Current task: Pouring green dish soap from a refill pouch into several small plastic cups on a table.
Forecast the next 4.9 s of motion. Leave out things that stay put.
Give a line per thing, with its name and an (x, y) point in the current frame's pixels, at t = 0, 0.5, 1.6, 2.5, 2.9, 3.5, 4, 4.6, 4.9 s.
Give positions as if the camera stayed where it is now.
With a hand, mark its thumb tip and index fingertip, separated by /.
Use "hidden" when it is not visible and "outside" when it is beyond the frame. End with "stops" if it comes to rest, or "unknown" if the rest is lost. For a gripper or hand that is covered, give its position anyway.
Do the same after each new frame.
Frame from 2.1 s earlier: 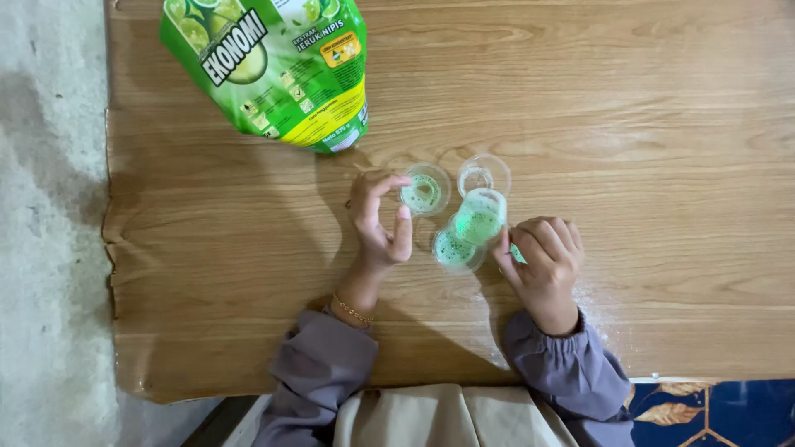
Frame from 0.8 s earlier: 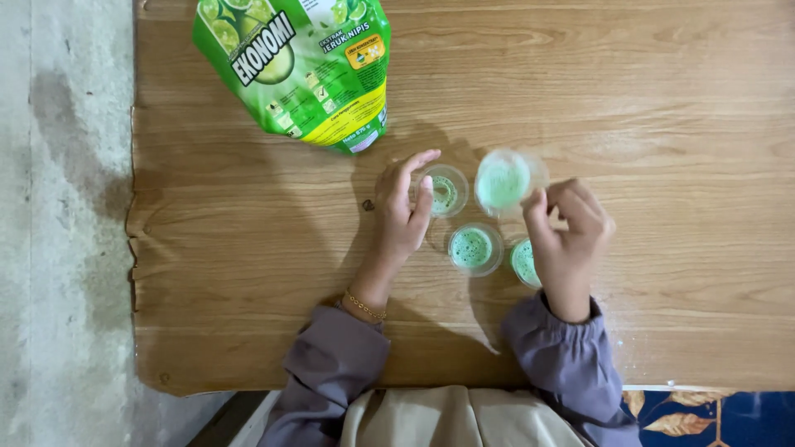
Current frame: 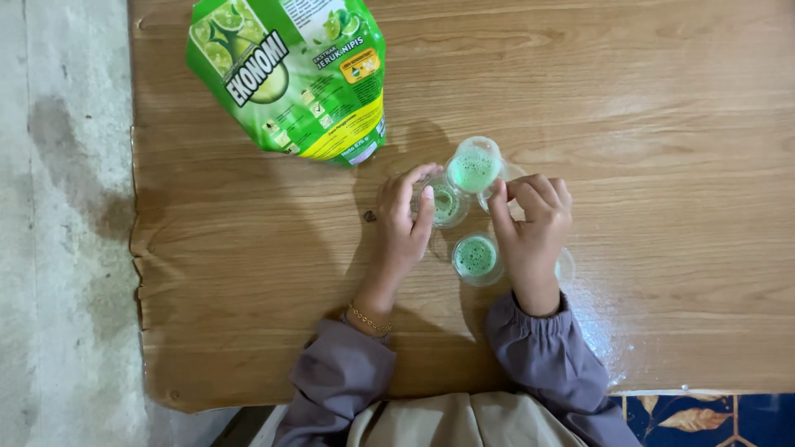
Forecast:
small clear plastic cup: (476, 166) (466, 172) (466, 174) (538, 157) (533, 158) (521, 165) (526, 166) (523, 170) (530, 172)
right hand: (496, 185)/(502, 195) (488, 189)/(496, 195) (488, 191)/(496, 201) (557, 178)/(563, 189) (553, 177)/(559, 184) (543, 183)/(551, 182) (551, 186)/(558, 179) stops

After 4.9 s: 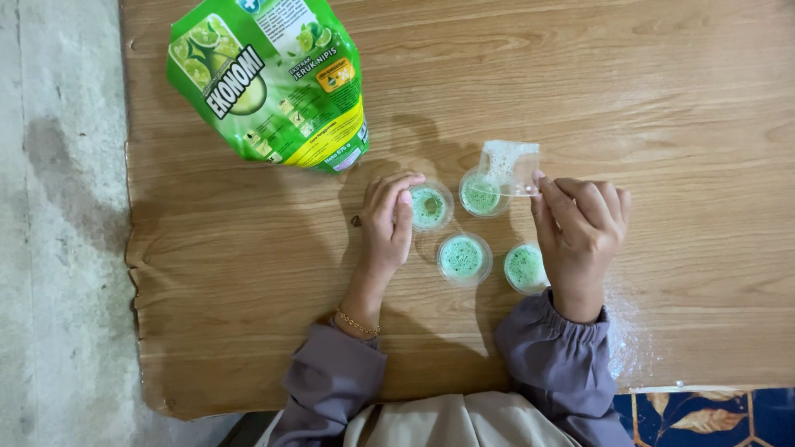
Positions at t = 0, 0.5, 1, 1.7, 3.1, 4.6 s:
small clear plastic cup: (509, 169) (503, 177) (505, 174) (503, 175) (512, 162) (604, 200)
left hand: (406, 191)/(419, 178) (408, 190)/(421, 179) (409, 191)/(422, 180) (408, 192)/(421, 181) (404, 189)/(400, 162) (424, 251)/(430, 235)
right hand: (533, 188)/(540, 179) (533, 195)/(536, 183) (527, 194)/(536, 188) (530, 194)/(535, 186) (530, 185)/(541, 179) (628, 188)/(614, 201)

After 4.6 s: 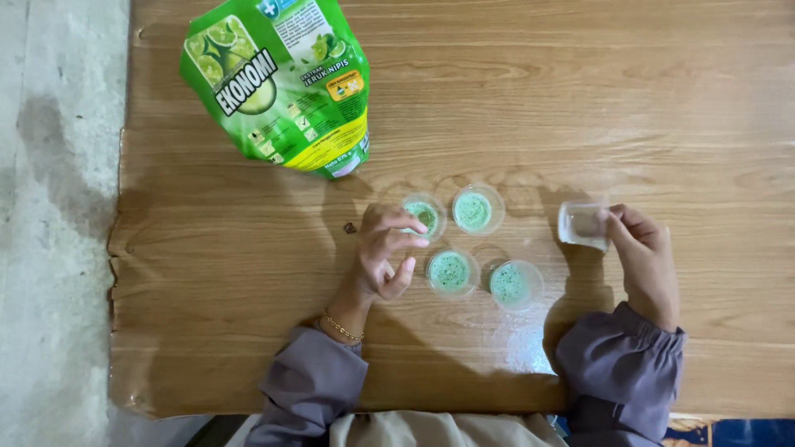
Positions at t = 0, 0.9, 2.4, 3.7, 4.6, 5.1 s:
small clear plastic cup: (584, 223) (561, 219) (555, 229) stops
left hand: (414, 258)/(421, 243) (416, 241)/(420, 224) (409, 235)/(413, 215) (410, 233)/(415, 216) (403, 222)/(408, 210) (399, 219)/(402, 204)
right hand: (606, 214)/(593, 225) (580, 221)/(586, 222) (572, 272)/(568, 276) (531, 285)/(544, 295) stops

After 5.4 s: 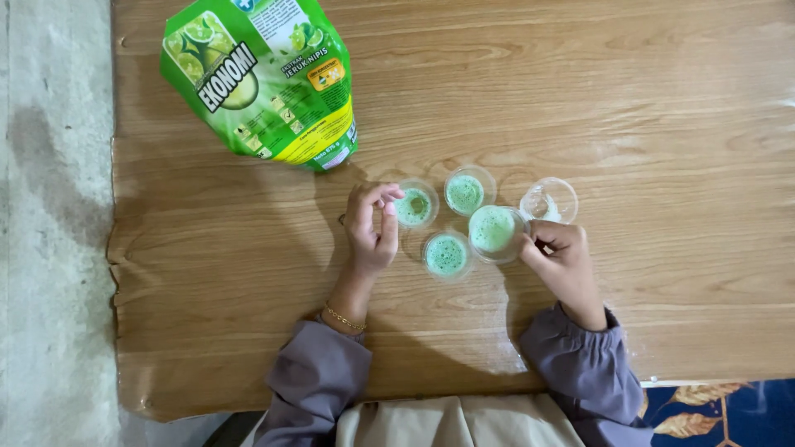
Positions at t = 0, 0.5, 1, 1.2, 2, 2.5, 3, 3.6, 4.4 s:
small clear plastic cup: (497, 232) (491, 226) (488, 224) (483, 225) (477, 227) (476, 227) (473, 226) (471, 222) (465, 225)
right hand: (521, 241)/(533, 257) (511, 235)/(518, 251) (509, 235)/(518, 251) (504, 236)/(514, 252) (498, 238)/(507, 251) (498, 236)/(511, 253) (497, 235)/(513, 254) (493, 233)/(510, 251) (487, 237)/(500, 253)

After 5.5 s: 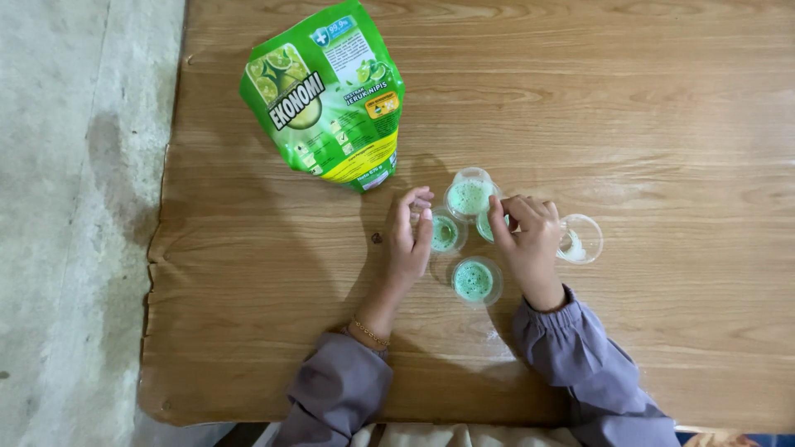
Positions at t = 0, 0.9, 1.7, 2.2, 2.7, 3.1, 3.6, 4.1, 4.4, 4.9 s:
small clear plastic cup: (471, 195) (460, 208) (460, 208) (475, 208) (542, 198) (542, 199) (535, 198) (530, 199) (524, 199) (521, 201)
left hand: (427, 210)/(426, 188) (429, 211)/(429, 189) (425, 208)/(429, 192) (425, 208)/(428, 194) (431, 212)/(432, 198) (433, 214)/(432, 198) (403, 217)/(404, 193) stops
right hand: (491, 201)/(500, 217) (481, 216)/(491, 231) (479, 217)/(490, 234) (496, 216)/(498, 230) (562, 209)/(557, 225) (561, 210)/(559, 227) (554, 210)/(560, 229) (548, 212)/(554, 231) (542, 210)/(550, 228) (540, 212)/(549, 231)

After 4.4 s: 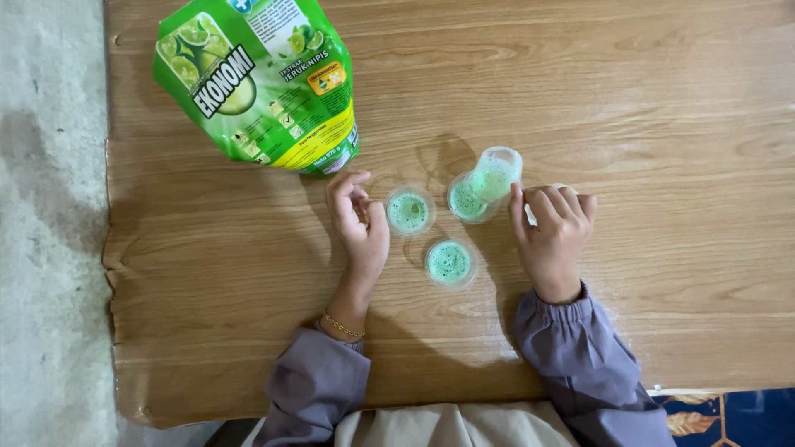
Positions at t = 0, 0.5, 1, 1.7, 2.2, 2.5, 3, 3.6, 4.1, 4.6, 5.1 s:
small clear plastic cup: (496, 174) (492, 176) (540, 165) (577, 171) (593, 170) (595, 171) (601, 172) (598, 180) (598, 180) (598, 182) (583, 182)
left hand: (371, 202)/(366, 175) (375, 201)/(370, 177) (376, 203)/(387, 178) (375, 201)/(382, 165) (374, 198)/(379, 169) (371, 197)/(372, 167) (364, 200)/(366, 176) (362, 197)/(365, 177) (353, 194)/(356, 177) (352, 197)/(354, 178) (353, 204)/(351, 188)
right hand: (515, 185)/(523, 204) (513, 187)/(522, 208) (561, 177)/(553, 197) (599, 185)/(597, 206) (619, 183)/(615, 203) (620, 185)/(616, 201) (625, 186)/(624, 203) (627, 193)/(626, 210) (628, 191)/(628, 216) (625, 197)/(624, 213) (615, 198)/(616, 203)

